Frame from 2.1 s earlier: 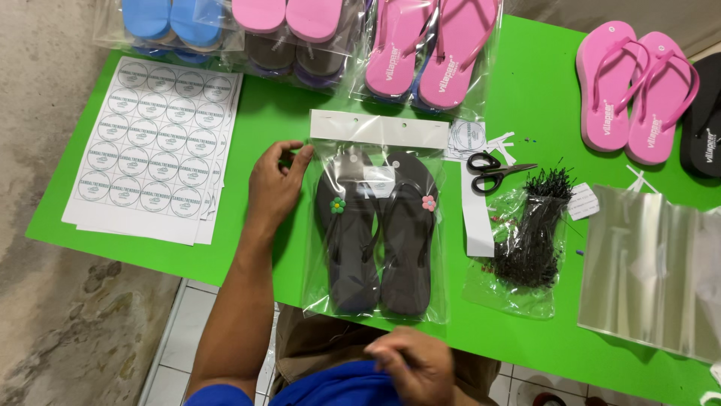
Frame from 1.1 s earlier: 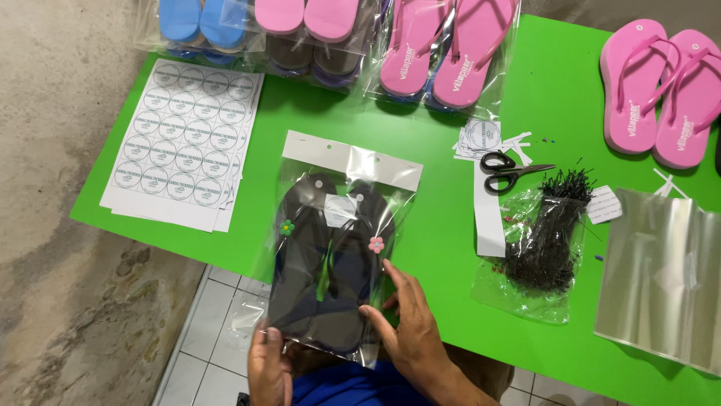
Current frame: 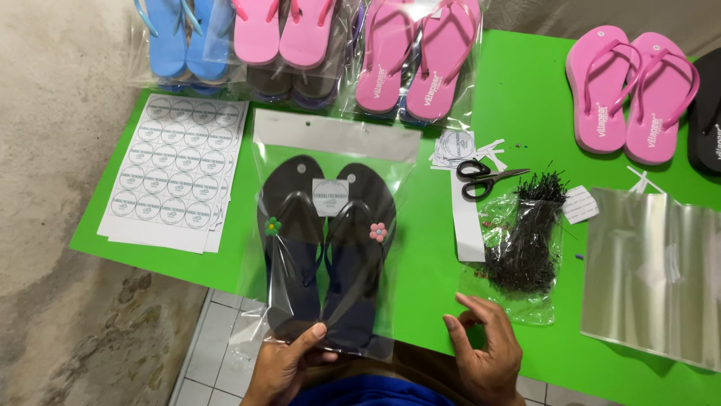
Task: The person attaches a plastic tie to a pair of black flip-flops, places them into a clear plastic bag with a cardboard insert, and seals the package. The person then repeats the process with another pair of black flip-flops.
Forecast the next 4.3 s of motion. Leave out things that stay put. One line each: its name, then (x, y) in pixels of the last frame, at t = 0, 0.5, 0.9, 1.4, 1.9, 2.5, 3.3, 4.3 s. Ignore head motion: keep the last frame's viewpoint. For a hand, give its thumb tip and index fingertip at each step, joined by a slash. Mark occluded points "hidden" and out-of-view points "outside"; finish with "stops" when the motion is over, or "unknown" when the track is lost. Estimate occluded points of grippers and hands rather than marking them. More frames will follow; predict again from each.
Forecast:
bagged black flip-flops with flower charms: (327, 242) (449, 53) (412, 28) (411, 39) stops
left hand: (319, 328)/(323, 326) (416, 128)/(418, 128) (402, 81)/(402, 87) (381, 119)/(384, 138) (416, 151)/(407, 157) (452, 208)/(456, 173) (431, 162)/(432, 155) (431, 165)/(433, 161)
right hand: (448, 319)/(463, 297) (449, 316)/(472, 293) (446, 314)/(464, 294) (444, 309)/(461, 292) (369, 265)/(377, 255) (378, 263)/(393, 262) (391, 252)/(397, 256) (392, 247)/(398, 254)

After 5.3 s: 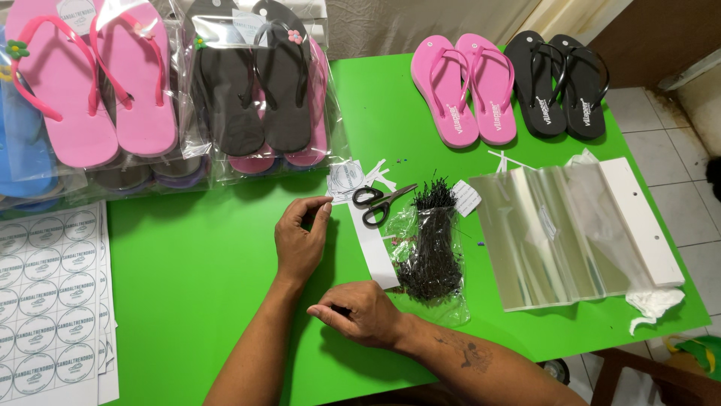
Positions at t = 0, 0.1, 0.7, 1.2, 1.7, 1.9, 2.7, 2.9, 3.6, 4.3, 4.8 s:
pair of black flip-flops with white logos: (557, 86) (557, 86) (557, 86) (557, 86) (557, 86) (557, 86) (557, 86) (557, 86) (562, 80) (543, 67) (332, 221)
left hand: (327, 204)/(329, 199) (327, 205)/(329, 199) (359, 224)/(339, 194) (353, 219)/(341, 202) (351, 217)/(341, 203) (350, 219)/(342, 205) (350, 219)/(342, 203) (351, 217)/(343, 202) (350, 218)/(342, 201) (349, 220)/(334, 192) (305, 202)/(326, 197)
right hand: (313, 312)/(322, 314) (314, 312)/(323, 314) (313, 310)/(322, 312) (320, 298)/(328, 299) (372, 244)/(376, 244) (415, 154)/(421, 160) (549, 103)/(562, 84) (550, 102)/(556, 83) (553, 99)/(563, 79) (561, 76)/(546, 50) (438, 187)/(356, 185)

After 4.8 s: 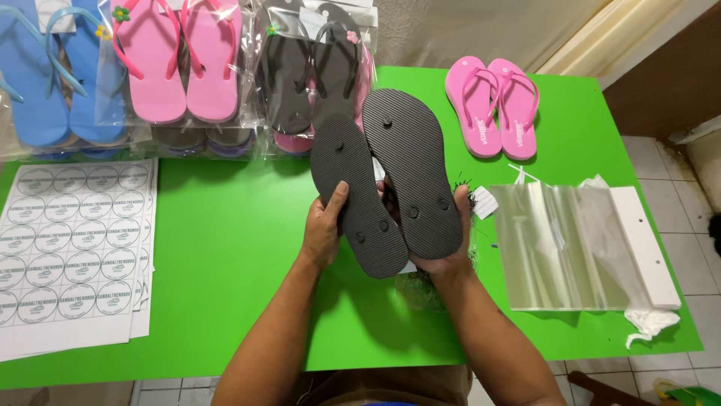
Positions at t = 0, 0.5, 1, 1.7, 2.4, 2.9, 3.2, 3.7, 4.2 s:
pair of black flip-flops with white logos: (390, 185) (385, 183) (383, 188) (394, 190) (384, 212) (342, 230) (337, 236) (300, 267) (275, 262)
left hand: (341, 186)/(358, 186) (344, 185)/(357, 189) (347, 190)/(357, 191) (350, 192)/(354, 187) (338, 217)/(310, 187) (318, 237)/(295, 209) (321, 266)/(297, 234) (323, 340)/(266, 272) (251, 294)/(221, 272)
right hand: (470, 185)/(394, 174) (450, 189)/(391, 179) (448, 188)/(393, 179) (453, 197)/(394, 185) (429, 227)/(380, 212) (378, 266)/(348, 244) (354, 282)/(338, 248) (325, 325)/(297, 276) (328, 255)/(339, 226)

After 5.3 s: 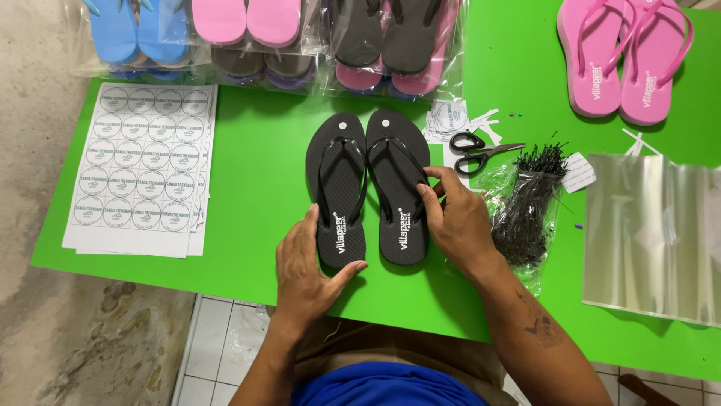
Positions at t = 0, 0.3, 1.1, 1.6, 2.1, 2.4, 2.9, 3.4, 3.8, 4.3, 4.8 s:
thin black plastic tie: hidden hidden hidden hidden hidden (544, 139) (557, 144) (594, 127) (537, 148) (468, 144) (461, 149)
left hand: (363, 265)/(311, 207) (373, 266)/(322, 207) (367, 257)/(321, 207) (464, 296)/(462, 253) (537, 276)/(536, 217) (535, 273)/(532, 216) (537, 275)/(532, 219) (539, 275)/(534, 219) (501, 253)/(499, 246) (358, 170)/(356, 164) (372, 174)/(365, 154)
right hand: (421, 187)/(425, 172) (424, 182)/(428, 167) (423, 182)/(428, 160) (483, 164)/(481, 152) (548, 131)/(554, 132) (544, 135)/(551, 134) (574, 128)/(567, 130) (615, 130)/(610, 128) (555, 150)/(546, 151) (478, 149)/(472, 150) (471, 150)/(465, 151)

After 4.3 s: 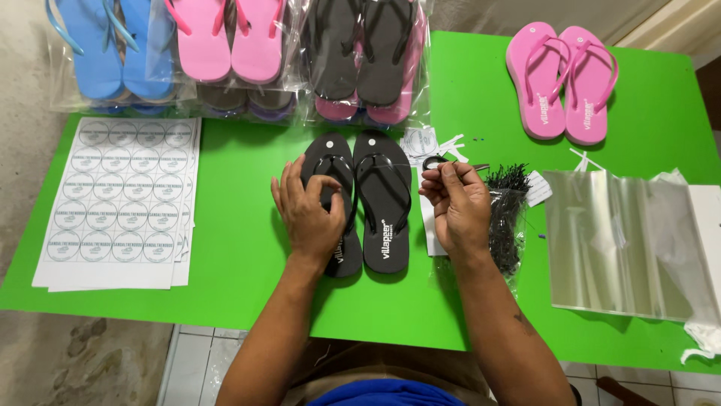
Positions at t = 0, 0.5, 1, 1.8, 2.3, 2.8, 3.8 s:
thin black plastic tie: (439, 165) (434, 169) (422, 173) (385, 183) (360, 188) stops
left hand: (336, 194)/(334, 188) (350, 197)/(342, 178) (351, 196)/(344, 175) (347, 189)/(338, 184) (356, 194)/(347, 184) (350, 189)/(351, 185) (355, 193)/(353, 189)
right hand: (449, 169)/(443, 170) (442, 170)/(437, 171) (430, 174)/(426, 175) (392, 186)/(397, 185) (368, 194)/(373, 189) (367, 193)/(370, 189) (365, 197)/(369, 196)

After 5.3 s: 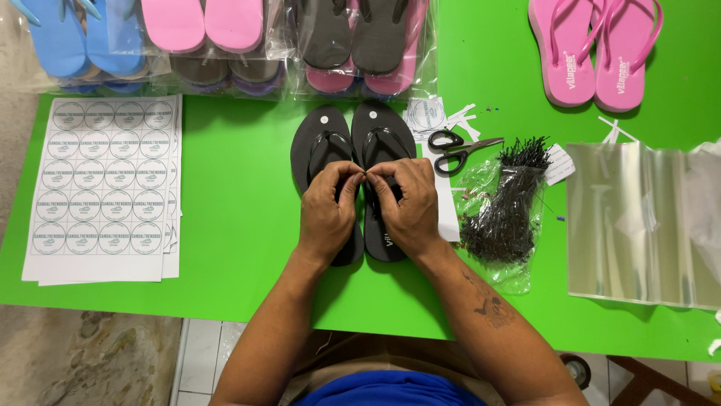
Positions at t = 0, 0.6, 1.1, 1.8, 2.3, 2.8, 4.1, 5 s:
left hand: (359, 173)/(357, 170) (359, 174)/(354, 170) (361, 174)/(356, 172) (359, 172)/(354, 171) (361, 174)/(355, 173) (365, 175)/(358, 176) (333, 161)/(316, 150) (331, 165)/(317, 148)
right hand: (371, 176)/(373, 174) (368, 177)/(374, 173) (369, 178)/(373, 176) (369, 178)/(374, 171) (369, 179)/(373, 177) (368, 178)/(373, 177) (391, 171)/(405, 155) (401, 171)/(423, 154)

